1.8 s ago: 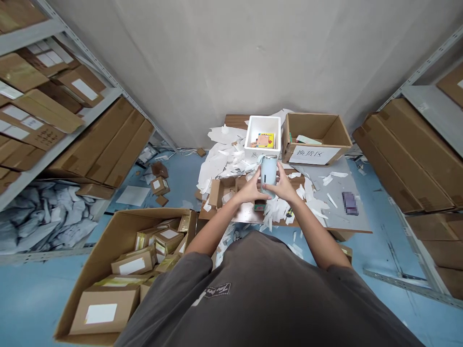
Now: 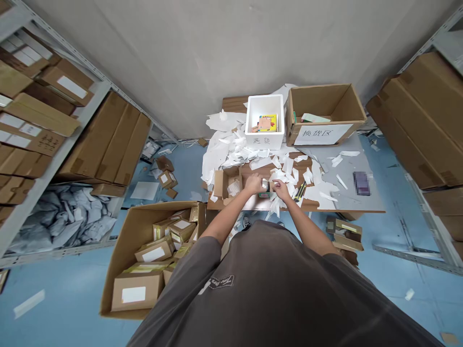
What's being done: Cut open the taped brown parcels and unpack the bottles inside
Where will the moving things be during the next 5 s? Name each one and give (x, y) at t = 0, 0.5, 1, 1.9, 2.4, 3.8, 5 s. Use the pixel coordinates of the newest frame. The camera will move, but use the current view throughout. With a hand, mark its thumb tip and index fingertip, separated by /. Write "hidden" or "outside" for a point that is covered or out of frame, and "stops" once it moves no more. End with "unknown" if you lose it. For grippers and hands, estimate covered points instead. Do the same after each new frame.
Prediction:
green and white product box: (265, 188) (265, 189) (263, 189) (265, 190) (265, 185) (308, 109) (295, 112)
left hand: (266, 189)/(263, 182) (260, 184)/(257, 181) (262, 190)/(262, 180) (263, 195)/(265, 189) (264, 192)/(258, 180) (308, 118)/(302, 103) (281, 122)/(274, 108)
right hand: (273, 187)/(271, 181) (273, 186)/(273, 183) (267, 191)/(268, 184) (269, 194)/(267, 190) (265, 192)/(269, 177) (313, 114)/(317, 102) (290, 120)/(292, 112)

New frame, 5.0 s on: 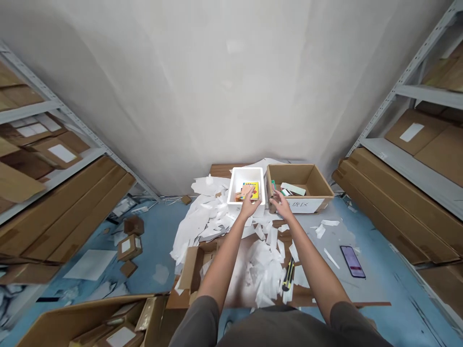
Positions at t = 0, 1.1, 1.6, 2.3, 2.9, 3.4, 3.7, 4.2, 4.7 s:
small open cardboard carton: (200, 267) (214, 272) (256, 262) outside hidden hidden hidden hidden hidden
left hand: (261, 200)/(254, 187) (198, 303)/(202, 300) (240, 292)/(244, 290) outside outside outside/(249, 333) outside outside outside
right hand: (269, 199)/(271, 190) (217, 303)/(218, 302) (264, 296)/(261, 293) outside outside outside/(283, 321) outside outside outside/(97, 341)

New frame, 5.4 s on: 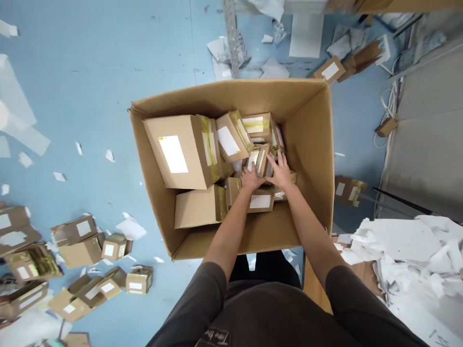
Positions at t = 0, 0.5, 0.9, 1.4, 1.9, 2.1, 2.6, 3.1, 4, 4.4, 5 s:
small taped brown parcel: (259, 161) (267, 174) (266, 183) (283, 224) (349, 324) (344, 335) (333, 324) (348, 324) (356, 344) (349, 338) (356, 344)
left hand: (266, 179)/(252, 162) (263, 196)/(264, 176) (256, 203)/(266, 182) (266, 243)/(292, 226) (322, 320)/(371, 342) (327, 332)/outside (322, 326)/(349, 332) (325, 328)/(341, 326) (342, 344)/(365, 345) outside/(384, 338) outside/(367, 343)
right hand: (266, 178)/(266, 154) (276, 184)/(261, 163) (281, 191)/(269, 173) (292, 251)/(299, 223) (333, 333)/(371, 337) (331, 343)/(362, 346) (324, 331)/(345, 333) (321, 336)/(338, 330) outside outside outside/(357, 346)

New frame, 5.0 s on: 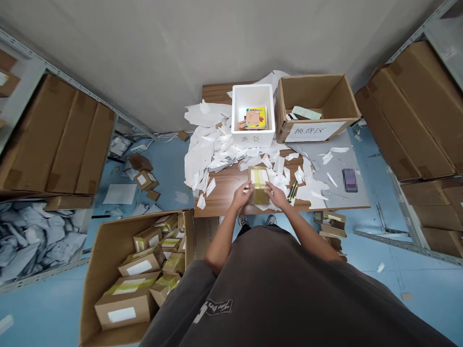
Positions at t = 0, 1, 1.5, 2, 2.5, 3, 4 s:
small taped brown parcel: (259, 186) (251, 188) stops
yellow and black utility knife: (293, 192) (293, 192) (293, 192) (292, 190) (292, 186) (253, 180) (273, 196)
left hand: (253, 193)/(252, 182) (247, 190)/(240, 176) (244, 206)/(242, 179) (246, 206)/(241, 180) (247, 207)/(243, 180) (252, 207)/(246, 183) (255, 206)/(246, 183)
right hand: (265, 192)/(263, 183) (254, 182)/(254, 170) (279, 193)/(280, 181) (289, 195)/(295, 188) (288, 192)/(292, 187) (251, 187)/(250, 177) (268, 201)/(272, 190)

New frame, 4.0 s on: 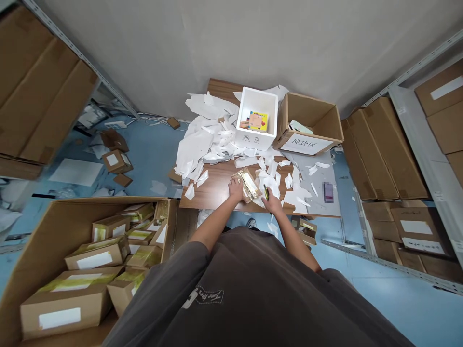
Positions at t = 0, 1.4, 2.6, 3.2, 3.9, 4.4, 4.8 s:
small taped brown parcel: (247, 185) (242, 192) (241, 192) (242, 192) (242, 191) (237, 190) (238, 189)
left hand: (247, 202)/(241, 179) (244, 206)/(248, 193) (246, 196)/(248, 183) (247, 191)/(246, 182) (246, 189)/(240, 180) (231, 200)/(232, 190) (237, 198)/(243, 195)
right hand: (262, 198)/(266, 188) (264, 200)/(261, 203) (270, 200)/(268, 205) (260, 203)/(260, 197) unknown

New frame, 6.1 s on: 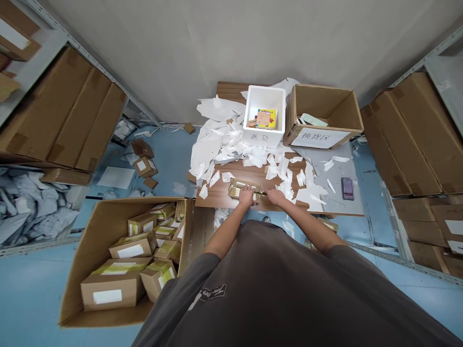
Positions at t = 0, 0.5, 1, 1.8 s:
yellow and black utility knife: (261, 194) (265, 196) (268, 202) (264, 195)
left hand: (254, 204)/(255, 192) (254, 205)/(256, 194) (256, 199)/(256, 189) (253, 190)/(253, 182)
right hand: (266, 195)/(265, 195) (263, 198)/(266, 199) (265, 203)/(271, 208) (266, 198)/(268, 194)

